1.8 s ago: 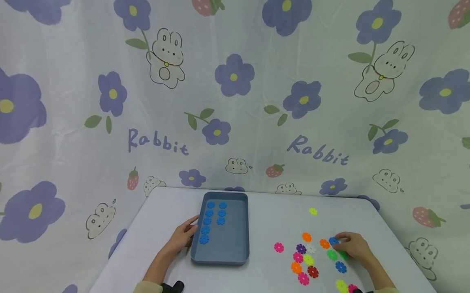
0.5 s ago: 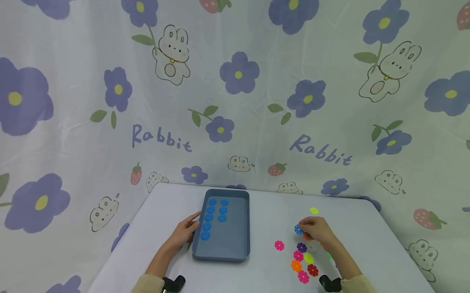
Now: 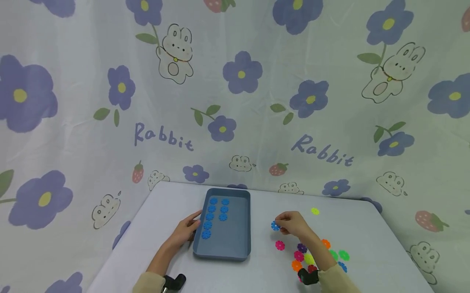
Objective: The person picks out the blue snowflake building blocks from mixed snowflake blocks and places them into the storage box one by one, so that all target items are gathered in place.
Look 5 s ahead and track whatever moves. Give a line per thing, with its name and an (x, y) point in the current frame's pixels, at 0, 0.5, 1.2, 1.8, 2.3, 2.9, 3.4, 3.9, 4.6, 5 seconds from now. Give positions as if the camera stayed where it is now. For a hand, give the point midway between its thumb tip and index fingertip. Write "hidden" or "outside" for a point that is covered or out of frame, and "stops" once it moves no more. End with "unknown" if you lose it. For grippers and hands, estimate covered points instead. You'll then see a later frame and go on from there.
blue snowflake block: (276, 225) (256, 222) (237, 222) (225, 220) (222, 223) stops
right hand: (272, 224) (251, 220) (233, 219) (220, 220) (218, 222) (218, 224) (219, 225) (219, 226) (219, 227) (220, 229)

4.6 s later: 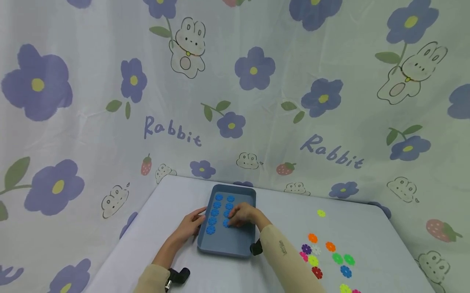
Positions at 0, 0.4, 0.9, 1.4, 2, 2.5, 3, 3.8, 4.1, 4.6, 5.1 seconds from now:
right hand: (224, 224) (226, 226) (225, 226) (225, 225) (225, 224) (224, 223) (223, 222) (228, 213) (246, 212) (282, 225) (312, 241)

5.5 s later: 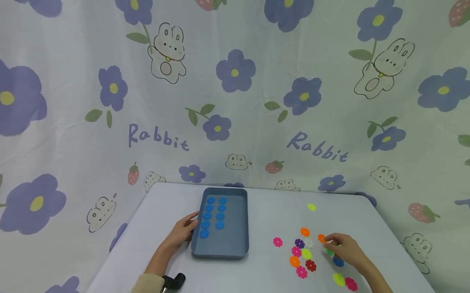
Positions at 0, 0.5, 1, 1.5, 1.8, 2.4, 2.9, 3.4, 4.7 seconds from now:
blue snowflake block: (339, 260) (339, 260) (338, 259) (332, 259) (312, 254) (280, 251) (259, 243) (241, 237) (216, 232)
right hand: (322, 246) (334, 260) (335, 265) (328, 260) (308, 252) (275, 247) (254, 242) (236, 237) (214, 230)

